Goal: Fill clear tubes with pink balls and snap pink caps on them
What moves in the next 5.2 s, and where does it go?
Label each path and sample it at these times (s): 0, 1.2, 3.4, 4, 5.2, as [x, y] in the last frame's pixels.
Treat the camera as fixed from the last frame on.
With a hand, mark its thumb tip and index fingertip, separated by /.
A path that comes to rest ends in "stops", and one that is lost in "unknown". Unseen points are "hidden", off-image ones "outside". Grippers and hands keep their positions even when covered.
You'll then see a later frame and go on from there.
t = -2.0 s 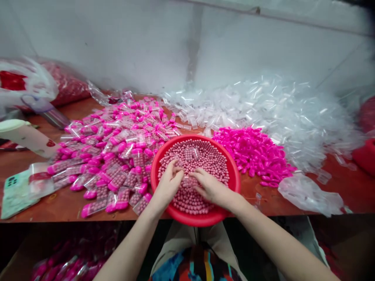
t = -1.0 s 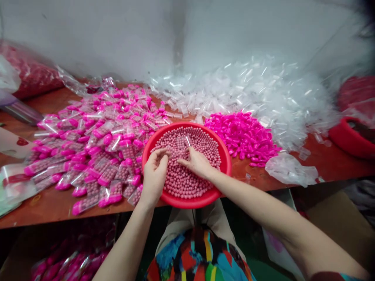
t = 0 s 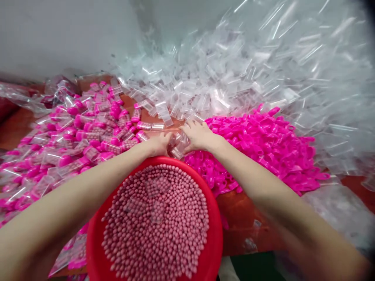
handful of empty clear tubes: [179, 144] [149, 236] hidden outside hidden
small bunch of empty clear tubes: hidden hidden [193, 104] [183, 182] hidden
left hand: [174, 161]/[175, 137] [144, 238]/[150, 213] unknown
right hand: [185, 153]/[180, 130] [157, 244]/[145, 214] [192, 115]/[195, 106] [189, 176]/[196, 158] [194, 227]/[185, 213]

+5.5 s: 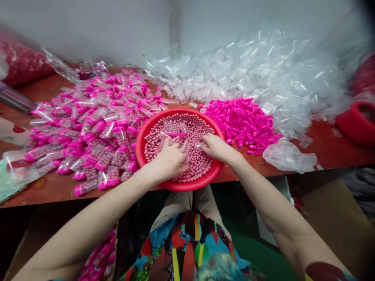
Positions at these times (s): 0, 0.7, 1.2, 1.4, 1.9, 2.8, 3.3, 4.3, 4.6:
clear plastic tube: [199, 145] [191, 143] [196, 150] [201, 150] [197, 154] [192, 152] [191, 130] [185, 141] [185, 141]
left hand: [189, 165]/[185, 162] [191, 146]/[192, 138] [195, 147]/[194, 138] [197, 162]/[198, 150] [185, 154]/[185, 153] [176, 149]/[179, 148] [176, 146]/[173, 137] [185, 165]/[183, 162] [180, 166]/[175, 163]
right hand: [202, 145]/[199, 143] [192, 152]/[192, 138] [197, 158]/[193, 147] [201, 155]/[199, 145] [201, 156]/[199, 157] [193, 159]/[190, 152] [193, 138]/[191, 124] [193, 155]/[188, 153] [198, 154]/[194, 154]

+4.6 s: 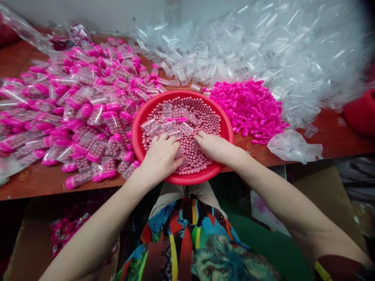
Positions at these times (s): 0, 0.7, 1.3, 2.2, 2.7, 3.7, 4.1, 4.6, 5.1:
clear plastic tube: hidden [190, 128] [189, 128] [193, 141] [191, 147] [176, 132] hidden hidden hidden
left hand: [182, 157]/[177, 154] [182, 149]/[176, 146] [184, 146]/[181, 144] [192, 145]/[195, 139] [177, 147]/[177, 143] [171, 152]/[170, 152] [174, 148]/[173, 144] [176, 154]/[176, 148] [177, 158]/[173, 155]
right hand: [201, 143]/[197, 143] [195, 138]/[195, 127] [197, 121]/[200, 112] [194, 148]/[190, 138] [191, 150]/[187, 148] [182, 135]/[176, 126] [183, 132]/[173, 123] [187, 151]/[188, 141] [197, 146]/[196, 147]

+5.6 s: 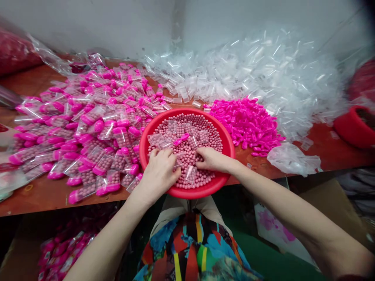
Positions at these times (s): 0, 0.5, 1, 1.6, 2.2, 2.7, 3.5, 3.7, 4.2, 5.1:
clear plastic tube: [198, 159] [191, 145] [174, 149] [188, 150] [206, 157] [207, 160] [203, 164] [205, 165] [214, 168] hidden
pink plastic cap: [181, 140] [181, 140] [184, 140] [208, 136] [221, 150] [219, 153] [210, 156] [220, 162] [250, 172] hidden
left hand: [178, 166]/[177, 165] [191, 150]/[192, 147] [171, 145]/[173, 142] [184, 152]/[189, 143] [210, 153]/[211, 148] [211, 154]/[211, 149] [206, 156]/[207, 153] [212, 159]/[214, 158] [225, 167]/[229, 167] unknown
right hand: [196, 163]/[194, 159] [191, 154]/[191, 140] [189, 140]/[186, 140] [207, 135]/[201, 129] [215, 148]/[210, 145] [215, 151]/[209, 148] [210, 158]/[203, 154] [220, 150]/[206, 152] [222, 136]/[197, 130] [213, 136]/[209, 130]

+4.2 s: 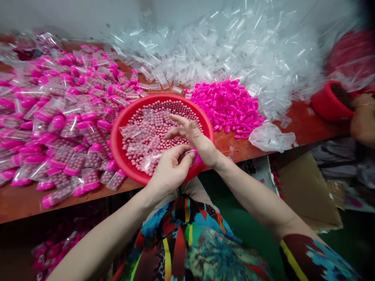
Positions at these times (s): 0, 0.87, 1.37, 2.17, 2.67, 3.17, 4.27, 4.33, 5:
clear plastic tube: hidden [186, 122] [181, 124] [189, 144] [192, 140] [190, 145] [177, 153] [177, 154] [187, 170]
pink plastic cap: hidden hidden hidden hidden [225, 126] [192, 126] [175, 140] [174, 141] [198, 165]
right hand: [189, 122]/[167, 118] [190, 124]/[186, 118] [182, 134]/[178, 119] [213, 144]/[213, 142] [222, 123]/[224, 124] [199, 134]/[197, 123] [185, 145]/[179, 142] [184, 148]/[176, 144] [163, 122]/[160, 144]

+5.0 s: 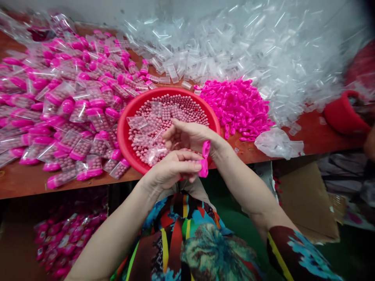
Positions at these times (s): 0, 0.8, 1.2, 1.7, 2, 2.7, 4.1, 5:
clear plastic tube: [192, 166] [183, 146] hidden hidden hidden hidden hidden hidden
pink plastic cap: [204, 162] [192, 143] hidden hidden hidden hidden hidden hidden
clear plastic tube: hidden hidden [184, 117] [183, 130] [190, 140] [193, 144] [199, 149] hidden
pink plastic cap: hidden hidden hidden hidden hidden [226, 128] [209, 147] hidden
left hand: [204, 166]/[205, 165] [190, 141]/[192, 140] unknown
right hand: [173, 115]/[166, 137] [208, 110]/[194, 116] [186, 121]/[182, 115] [186, 133]/[187, 132] [196, 137]/[190, 136] [226, 127]/[227, 125] [225, 111]/[192, 116] [182, 118]/[182, 112]

